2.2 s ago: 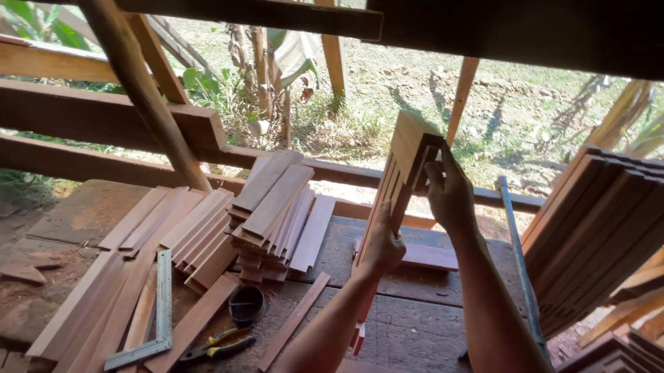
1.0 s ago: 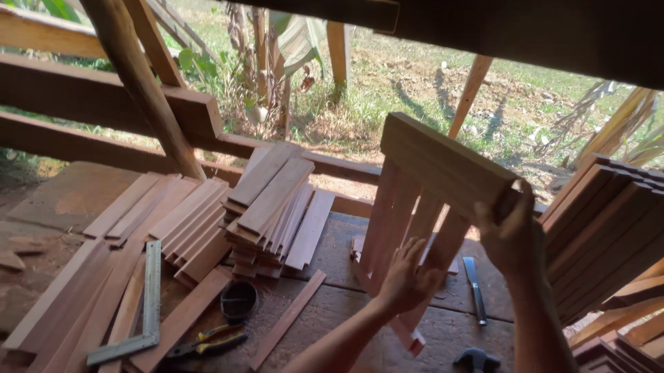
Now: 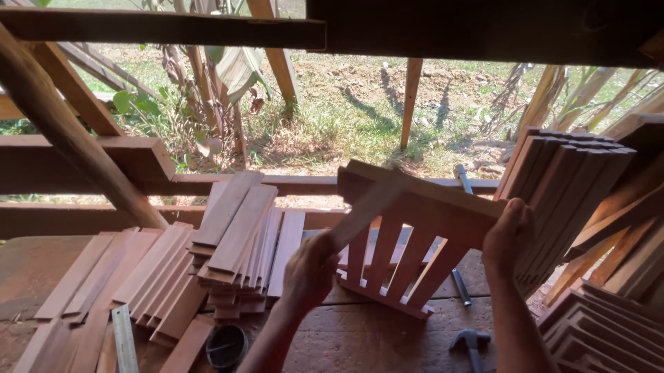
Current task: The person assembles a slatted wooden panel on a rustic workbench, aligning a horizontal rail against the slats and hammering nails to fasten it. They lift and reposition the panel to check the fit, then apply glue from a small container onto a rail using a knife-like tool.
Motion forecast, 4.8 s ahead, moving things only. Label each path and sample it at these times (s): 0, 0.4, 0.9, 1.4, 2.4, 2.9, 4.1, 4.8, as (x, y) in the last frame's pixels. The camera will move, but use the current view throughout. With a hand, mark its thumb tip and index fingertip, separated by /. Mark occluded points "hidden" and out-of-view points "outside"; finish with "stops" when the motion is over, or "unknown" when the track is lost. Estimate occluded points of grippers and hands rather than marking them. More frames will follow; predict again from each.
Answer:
slatted wooden panel: (410, 233) (418, 226) (411, 224) (402, 226) (405, 239) (406, 229) (389, 219) (380, 232)
thin wooden strip: (358, 216) (458, 161) (448, 153) (438, 156) (421, 164) (430, 157) (402, 175) (229, 200)
claw hammer: (473, 352) (473, 352) (473, 352) (526, 319) (551, 203) hidden (449, 345) (449, 345)
left hand: (335, 260)/(328, 236) (404, 187)/(404, 163) (409, 181)/(394, 161) (395, 173)/(390, 166) (404, 184)/(408, 164) (404, 178)/(403, 169) (371, 185)/(369, 161) (241, 255)/(224, 235)
right hand: (519, 201)/(499, 212) (532, 198)/(529, 186) outside (512, 368)/(507, 361) (614, 224)/(617, 224) unknown

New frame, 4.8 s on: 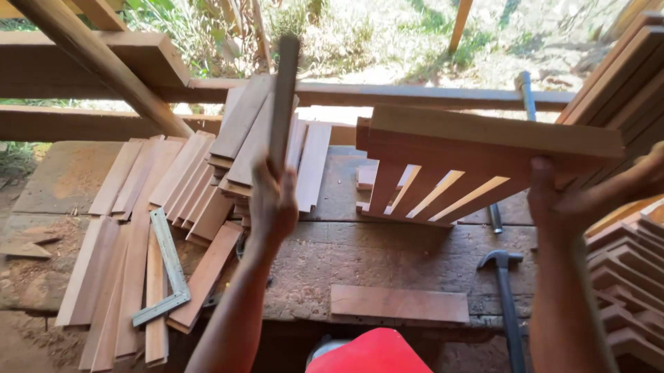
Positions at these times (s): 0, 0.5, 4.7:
slatted wooden panel: (456, 168) (485, 169) (540, 316)
thin wooden strip: (282, 114) (327, 258) (406, 277)
left hand: (296, 174)/(281, 151) (346, 258)/(332, 242) (577, 215)/(583, 230)
right hand: (540, 161)/(645, 145) (543, 180)/(551, 148) outside

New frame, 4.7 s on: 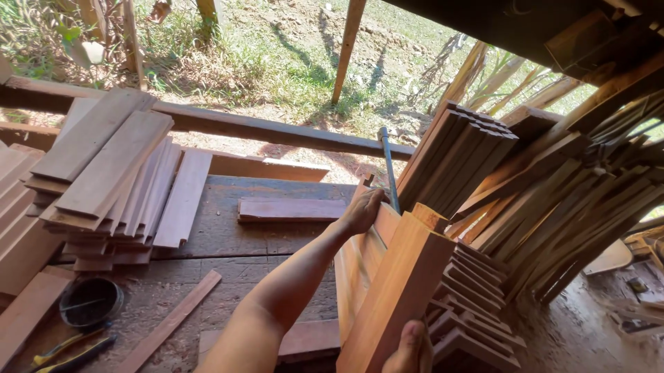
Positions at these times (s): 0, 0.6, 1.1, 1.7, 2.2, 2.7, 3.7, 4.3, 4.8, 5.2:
slatted wooden panel: (379, 275) (323, 222) (368, 227) (337, 245) (262, 276) (246, 235) (159, 237) (163, 241) (162, 241) (185, 231)
left hand: (379, 190)/(386, 200) (323, 280)/(309, 216) (328, 281)/(322, 250) (295, 311)/(281, 273) (133, 324)/(129, 306) (101, 242)/(81, 215) outside outside outside outside
right hand: (417, 332)/(400, 330) (361, 299)/(337, 276) unknown

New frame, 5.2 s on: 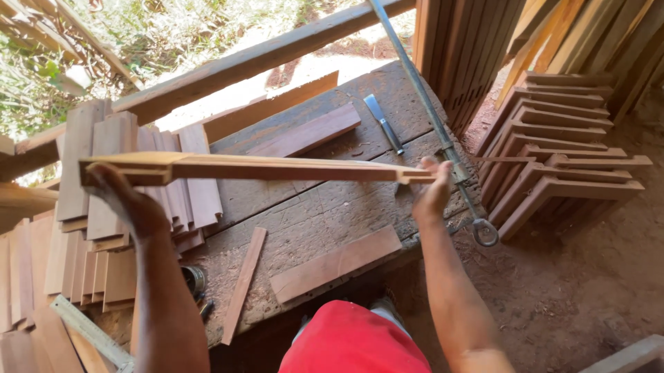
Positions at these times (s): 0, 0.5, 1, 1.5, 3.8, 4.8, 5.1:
slatted wooden panel: (265, 168) (321, 140) (274, 185) (307, 205) (338, 194) stops
left hand: (94, 175)/(91, 160) (223, 155)/(205, 132) (170, 233)/(180, 233) (225, 291)/(235, 282) (344, 337)/(344, 316) (345, 358)/(355, 344) outside
right hand: (451, 163)/(428, 160) (500, 150)/(484, 155) (440, 277)/(433, 280) (391, 255)/(386, 251) unknown

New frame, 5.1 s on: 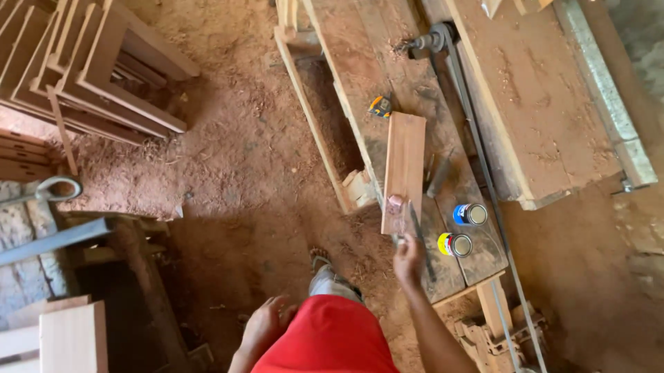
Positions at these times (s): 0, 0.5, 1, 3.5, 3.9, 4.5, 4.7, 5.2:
wooden board with pink glue paste: (404, 174) (404, 174) (397, 169) hidden (63, 253) outside outside outside
knife-like metal blade: (421, 240) (411, 221) (417, 231) hidden hidden outside outside outside
left hand: (291, 310)/(285, 299) (281, 294)/(270, 285) (285, 296)/(273, 287) (221, 234)/(245, 221) (141, 357)/(157, 288) outside outside outside
right hand: (398, 241)/(403, 231) (412, 235)/(415, 231) (406, 232)/(411, 233) unknown

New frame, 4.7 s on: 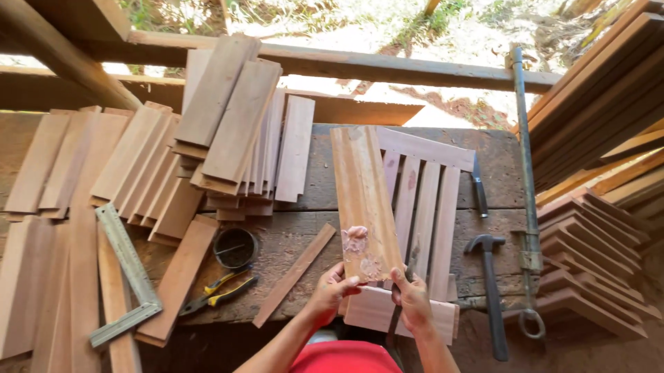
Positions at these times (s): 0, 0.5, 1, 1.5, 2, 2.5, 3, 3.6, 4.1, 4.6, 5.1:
wooden board with pink glue paste: (365, 204) (433, 189) (464, 188) (332, 197) (341, 194) (341, 180) stops
knife-like metal blade: (399, 306) (482, 296) (493, 319) (452, 269) (419, 246) (423, 243) (421, 242) (403, 244) (402, 309) (388, 291) (413, 301)
left hand: (356, 280)/(361, 266) (404, 255)/(408, 244) (429, 253)/(431, 242) (332, 263)/(332, 251) (371, 256)/(360, 253) (366, 260)/(355, 252) (333, 224)/(329, 220) (345, 198)/(338, 198) (305, 248)/(293, 233) stops
right hand: (396, 273)/(392, 266) (470, 294)/(459, 290) (488, 317)/(474, 310) (448, 277)/(445, 266) (402, 242)/(398, 228) (387, 234)/(376, 226) (380, 233)/(373, 225) (377, 239)/(367, 233) (376, 298)/(365, 290) (378, 288)/(369, 287) (382, 291)/(373, 288)

